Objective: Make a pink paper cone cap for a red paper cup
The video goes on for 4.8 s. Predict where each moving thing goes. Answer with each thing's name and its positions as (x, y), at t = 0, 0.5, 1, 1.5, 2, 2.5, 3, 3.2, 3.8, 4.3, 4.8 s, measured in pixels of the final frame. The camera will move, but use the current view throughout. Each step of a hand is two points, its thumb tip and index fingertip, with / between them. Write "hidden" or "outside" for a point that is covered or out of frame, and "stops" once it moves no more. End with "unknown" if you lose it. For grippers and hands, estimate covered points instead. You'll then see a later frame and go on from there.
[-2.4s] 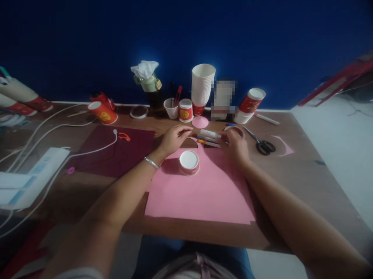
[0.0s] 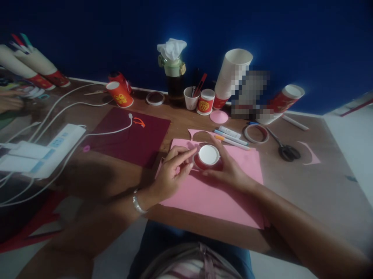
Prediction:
short red paper cup: (208, 157) (208, 158) (209, 158) (209, 157) (209, 157) (209, 157) (208, 157) (209, 157) (208, 157) (209, 157) (216, 161)
left hand: (191, 163)/(199, 149) (193, 165)/(202, 151) (187, 167)/(200, 154) (189, 166)/(201, 151) (190, 169)/(204, 155) (187, 168)/(205, 157) (189, 169)/(201, 161) (188, 171)/(199, 164) (189, 170)/(203, 163) (191, 178)/(207, 166) (195, 142)/(185, 157)
right hand: (202, 173)/(207, 134) (201, 170)/(201, 144) (200, 170)/(202, 143) (201, 170)/(201, 144) (200, 170)/(202, 144) (200, 168)/(202, 145) (201, 167)/(201, 146) (201, 167)/(201, 145) (201, 167)/(202, 147) (202, 168)/(202, 145) (208, 171)/(207, 148)

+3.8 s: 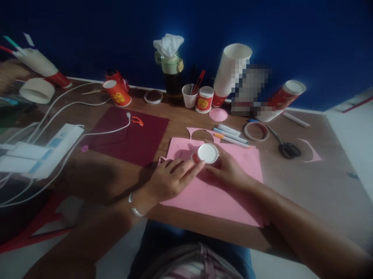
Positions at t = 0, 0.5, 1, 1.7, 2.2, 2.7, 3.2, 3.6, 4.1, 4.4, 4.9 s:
short red paper cup: (207, 156) (207, 156) (215, 159) stops
pink paper cone: (218, 115) (218, 115) (218, 115) (216, 115) (217, 114) (217, 102) (222, 138) (211, 139) (212, 143) (214, 145) (213, 146)
left hand: (188, 169)/(202, 162) (189, 177)/(205, 165) (193, 140)/(183, 156) (202, 125)/(202, 123) (207, 120)/(204, 117) (210, 104)/(204, 110) (214, 135)/(204, 135) (199, 135)/(190, 137) (200, 139)/(195, 142) (202, 140)/(197, 144) (201, 141)/(195, 146)
right hand: (200, 166)/(201, 145) (201, 167)/(201, 143) (207, 170)/(206, 146) (216, 119)/(217, 108) (215, 118)/(214, 111) (226, 109)/(225, 102) (237, 143)/(237, 151) (230, 154)/(228, 154) (223, 157)/(225, 158) (224, 160)/(228, 164) (225, 155)/(228, 160)

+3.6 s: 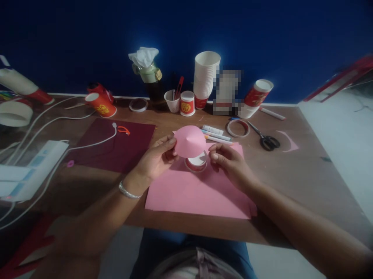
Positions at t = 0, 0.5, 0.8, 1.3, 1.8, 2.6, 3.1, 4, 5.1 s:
pink paper cone: (189, 142) (192, 145) (193, 147) (192, 148) (189, 146) (187, 144) (189, 145) (195, 160) (195, 158)
left hand: (177, 139)/(173, 141) (180, 142)/(178, 146) (182, 143)/(179, 148) (181, 145)/(178, 150) (177, 143)/(175, 145) (175, 142)/(171, 145) (178, 143)/(173, 147) (186, 155)/(180, 158) (187, 152)/(182, 157)
right hand: (210, 154)/(211, 153) (204, 157)/(208, 157) (206, 160)/(212, 163) (205, 155)/(211, 159) (214, 143)/(218, 155) (200, 150)/(207, 151) (202, 151)/(204, 151) (208, 165)/(214, 170) (206, 161)/(211, 166)

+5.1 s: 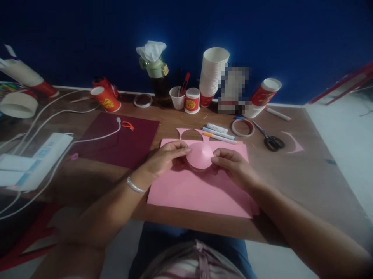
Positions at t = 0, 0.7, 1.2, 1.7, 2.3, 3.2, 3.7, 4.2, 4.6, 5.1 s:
left hand: (192, 148)/(186, 154) (193, 150)/(187, 153) (193, 150)/(187, 153) (193, 150)/(187, 153) (191, 148)/(186, 153) (194, 150)/(186, 155) (194, 150)/(185, 154) (199, 167)/(200, 139) stops
right hand: (211, 158)/(215, 164) (210, 160)/(212, 163) (211, 155)/(214, 164) (211, 158)/(213, 161) (213, 149)/(214, 159) (209, 151)/(214, 158) (209, 151)/(214, 159) (210, 167)/(209, 140) (200, 166)/(198, 142) (203, 166)/(202, 140)

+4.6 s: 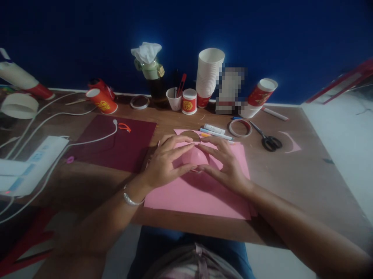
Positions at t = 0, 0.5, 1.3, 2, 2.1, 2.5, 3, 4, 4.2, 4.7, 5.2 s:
left hand: (197, 166)/(199, 144) (198, 168)/(198, 143) (197, 169)/(199, 139) (190, 159)/(200, 139) (190, 159)/(199, 139) (195, 167)/(199, 137) (191, 161)/(201, 139) (189, 147)/(194, 139) (190, 148)/(194, 142) (183, 149)/(193, 136) (201, 179)/(199, 143)
right hand: (196, 168)/(194, 144) (200, 168)/(199, 141) (193, 185)/(199, 145) (198, 166)/(195, 143) (198, 166)/(195, 143) (201, 164)/(198, 142) (199, 167)/(196, 143) (192, 167)/(189, 144) (191, 167)/(189, 145) (203, 171)/(207, 139) (196, 179)/(199, 146)

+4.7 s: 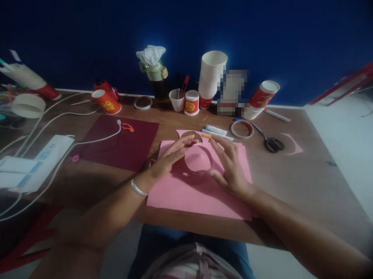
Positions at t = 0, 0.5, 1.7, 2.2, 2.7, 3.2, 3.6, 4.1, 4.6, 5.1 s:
left hand: (185, 149)/(195, 137) (203, 179)/(201, 143) (194, 168)/(198, 144) (194, 167)/(198, 146) (194, 166)/(198, 147) (196, 165)/(201, 148) (194, 166)/(200, 146) (184, 144)/(187, 131) (191, 150)/(193, 140) (192, 144)/(195, 139)
right hand: (205, 171)/(209, 140) (198, 179)/(201, 146) (196, 166)/(196, 144) (197, 166)/(196, 144) (196, 165)/(194, 145) (197, 165)/(194, 146) (198, 165)/(196, 145) (208, 154)/(208, 134) (203, 156)/(203, 136) (204, 146)/(202, 134)

